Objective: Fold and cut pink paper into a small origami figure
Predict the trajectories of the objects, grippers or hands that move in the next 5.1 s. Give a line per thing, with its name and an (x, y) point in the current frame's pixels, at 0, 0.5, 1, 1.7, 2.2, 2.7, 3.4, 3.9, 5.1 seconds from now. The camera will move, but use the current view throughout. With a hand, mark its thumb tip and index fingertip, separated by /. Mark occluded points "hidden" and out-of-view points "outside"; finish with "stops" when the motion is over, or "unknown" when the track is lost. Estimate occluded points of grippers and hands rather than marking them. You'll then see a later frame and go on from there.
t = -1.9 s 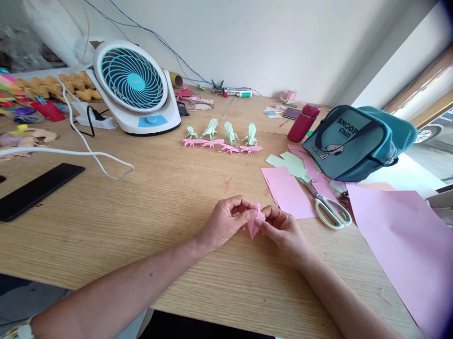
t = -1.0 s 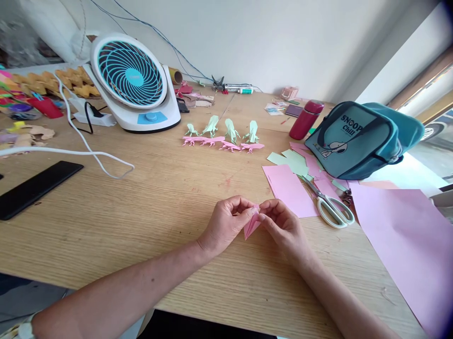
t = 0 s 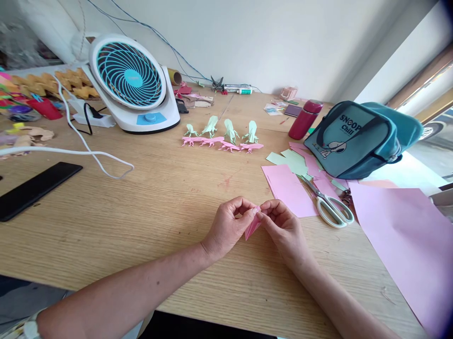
left hand: (258, 209)/(258, 215) (258, 211)/(257, 214) (260, 210)/(260, 214) (259, 209)/(261, 213) (259, 210)/(260, 213) (258, 211)/(261, 212) (254, 213)/(261, 214) (252, 202)/(257, 211) (256, 207)/(254, 215)
right hand: (258, 212)/(262, 211) (258, 211)/(261, 215) (259, 212)/(263, 214) (252, 217)/(255, 221) (253, 216)/(254, 222) (252, 218)/(254, 223) (253, 219)/(255, 222) stops

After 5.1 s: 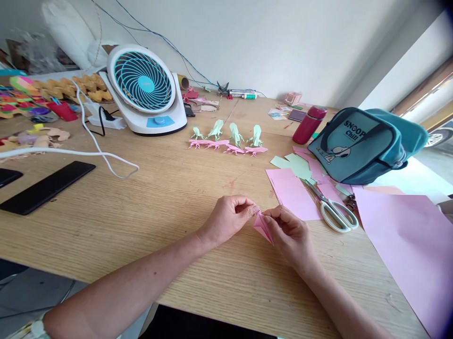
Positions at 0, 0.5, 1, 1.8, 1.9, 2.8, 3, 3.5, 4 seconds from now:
pink folded origami paper: (262, 225) (264, 225) (262, 226) (261, 228) (262, 228) (265, 225) (265, 225) (259, 226) (267, 218)
left hand: (260, 208)/(259, 217) (261, 211)/(262, 216) (260, 210)/(258, 217) (257, 213)/(253, 218) (258, 210)/(256, 218) (259, 203)/(261, 213) (263, 210)/(261, 216) (258, 212)/(253, 219) (270, 220)/(264, 218)
right hand: (265, 217)/(262, 222) (267, 216)/(263, 222) (265, 217)/(262, 223) (265, 220)/(262, 226) (265, 219)/(262, 224) (270, 214)/(267, 220) (269, 214)/(267, 219) (263, 219)/(260, 223) (272, 212)/(270, 218)

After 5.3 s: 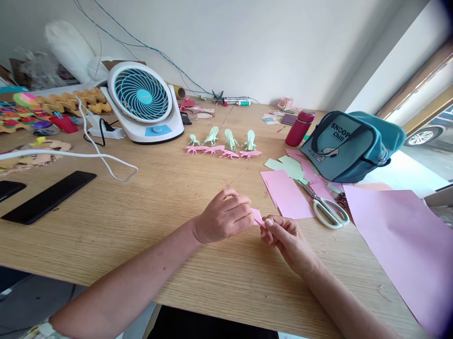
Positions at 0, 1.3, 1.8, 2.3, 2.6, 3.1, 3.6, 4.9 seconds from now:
pink folded origami paper: (257, 218) (254, 214) (252, 215) (252, 213) (246, 206) (250, 210) (250, 210) (253, 218)
left hand: (255, 217)/(252, 219) (261, 217)/(253, 219) (261, 218)/(246, 222) (259, 212)/(246, 220) (253, 202)/(237, 212) (257, 210)/(245, 218) (257, 209)/(244, 219) (248, 211)/(256, 210)
right hand: (265, 220)/(263, 238) (254, 221)/(257, 227) (251, 225)/(255, 234) (247, 229)/(254, 239) (249, 229)/(255, 245) (249, 226)/(256, 232) (252, 223)/(259, 234) (258, 223)/(255, 221)

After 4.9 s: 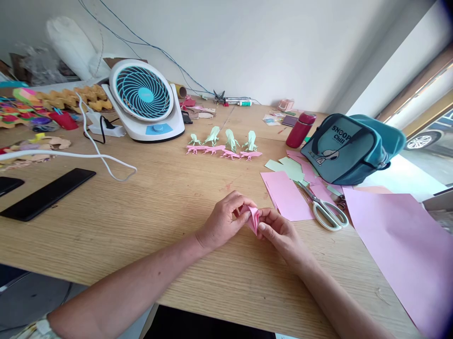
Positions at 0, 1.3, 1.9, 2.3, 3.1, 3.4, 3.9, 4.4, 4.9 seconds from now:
left hand: (248, 211)/(257, 211) (255, 213)/(254, 220) (254, 218)/(260, 197) (257, 213)/(266, 221) (262, 223)/(258, 224) (266, 222)/(261, 226) (257, 223)/(258, 215) (249, 223)/(260, 219) (247, 227)/(262, 223)
right hand: (258, 224)/(255, 222) (266, 219)/(266, 205) (272, 222)/(262, 220) (273, 225)/(261, 219) (266, 232)/(259, 231) (267, 229)/(263, 230) (269, 225)/(266, 229) (264, 221)/(263, 224) (267, 228)/(263, 228)

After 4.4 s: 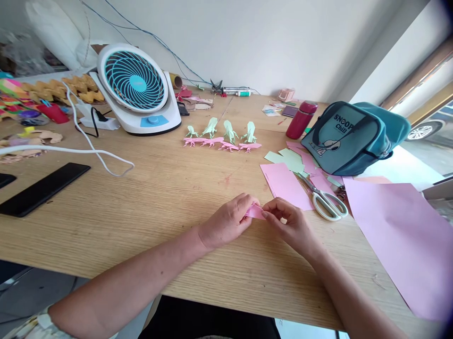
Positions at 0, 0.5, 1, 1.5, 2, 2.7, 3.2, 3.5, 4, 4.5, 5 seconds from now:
left hand: (248, 215)/(260, 210) (246, 218)/(261, 214) (249, 218)/(261, 214) (246, 212)/(255, 211) (261, 211)/(252, 208) (255, 213)/(260, 206) (256, 205)/(261, 203) (261, 210)/(271, 209) (259, 205)/(261, 212) (261, 209)/(275, 209) (266, 217)/(276, 206)
right hand: (263, 212)/(262, 215) (267, 219)/(262, 219) (265, 219)/(256, 208) (269, 215)/(262, 198) (264, 210)/(262, 207) (266, 211)/(262, 211) (263, 209)/(263, 202) (258, 212)/(260, 207) (259, 209)/(256, 206) (261, 210)/(256, 210) (260, 210)/(262, 214)

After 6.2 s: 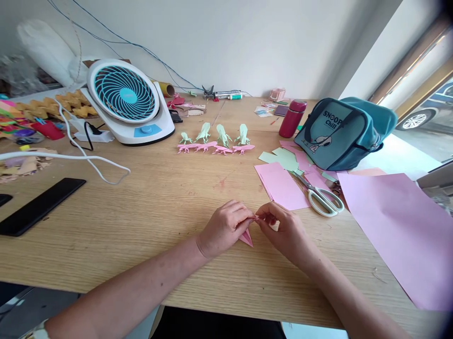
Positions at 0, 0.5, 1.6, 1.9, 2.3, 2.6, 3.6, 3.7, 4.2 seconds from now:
left hand: (254, 218)/(255, 222) (252, 218)/(255, 222) (251, 216)/(255, 220) (250, 213)/(251, 214) (252, 213)/(251, 215) (252, 213)/(251, 215) (253, 210)/(254, 210) (254, 212)/(256, 212) (255, 212)/(252, 219)

